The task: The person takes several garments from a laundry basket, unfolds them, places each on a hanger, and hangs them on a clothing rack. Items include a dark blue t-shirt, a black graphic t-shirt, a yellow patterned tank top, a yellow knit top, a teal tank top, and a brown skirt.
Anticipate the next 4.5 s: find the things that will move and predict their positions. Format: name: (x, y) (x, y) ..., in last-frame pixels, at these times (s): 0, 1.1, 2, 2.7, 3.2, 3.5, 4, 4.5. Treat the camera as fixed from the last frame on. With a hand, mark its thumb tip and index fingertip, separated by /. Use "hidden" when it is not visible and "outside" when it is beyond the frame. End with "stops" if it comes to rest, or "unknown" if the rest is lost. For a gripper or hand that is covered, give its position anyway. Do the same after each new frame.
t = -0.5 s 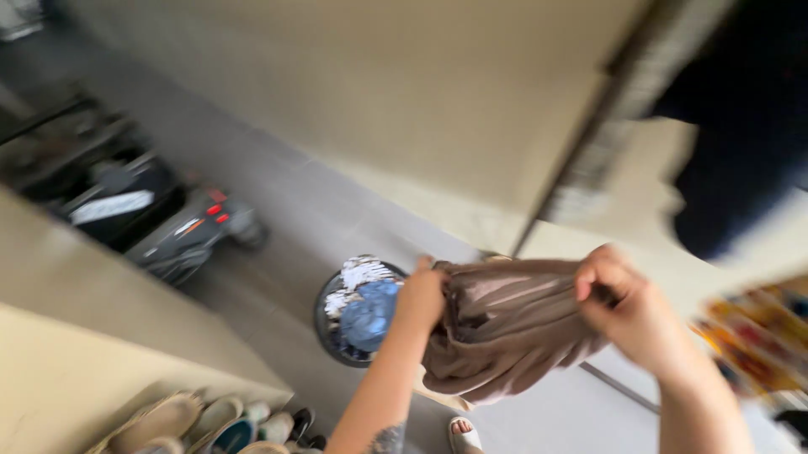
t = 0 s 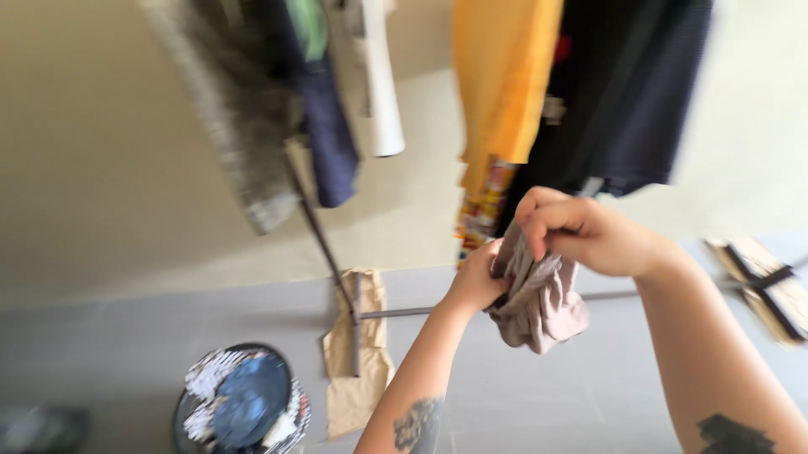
brown shorts with elastic waistband: (537, 293) (697, 214) (652, 250) (624, 309) (729, 262) (672, 190) (622, 144) (621, 148)
left hand: (509, 282)/(508, 247) (585, 122)/(590, 104) (574, 161)/(580, 159) (532, 216)/(550, 206) (726, 71)/(724, 75) (744, 46)/(742, 44) (675, 11)/(679, 11) (635, 20)/(668, 11)
right hand: (551, 252)/(547, 259) outside outside outside outside outside outside outside

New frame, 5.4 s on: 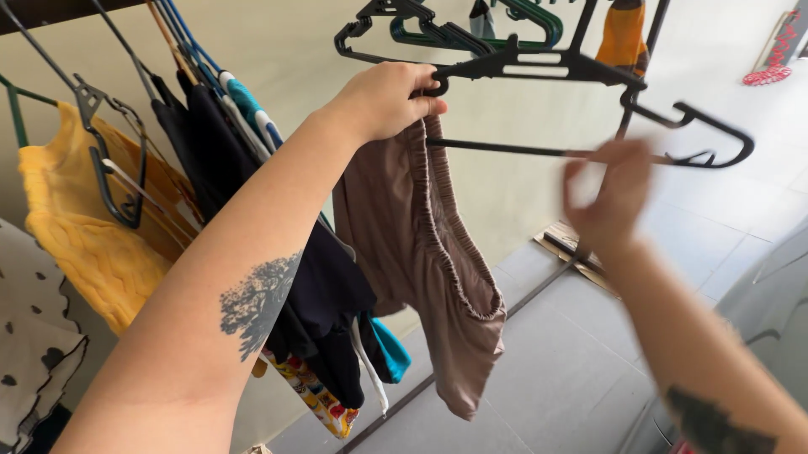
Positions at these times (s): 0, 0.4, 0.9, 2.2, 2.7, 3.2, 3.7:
brown shorts with elastic waistband: (423, 259) (434, 257) (512, 279) (334, 412) (179, 267) (166, 303) outside
black plastic hanger: (543, 95) (527, 99) (515, 173) (127, 325) (59, 106) outside hidden
white garment with black spots: (34, 328) (34, 328) (34, 328) (34, 328) (34, 328) (48, 314) hidden
left hand: (434, 105)/(428, 86) (421, 116)/(405, 97) (434, 170)/(422, 156) (92, 239)/(73, 207) outside outside outside
right hand: (563, 172)/(575, 164) (551, 296)/(543, 292) (621, 169)/(610, 158) (216, 266)/(192, 228) (73, 112)/(88, 112) outside outside

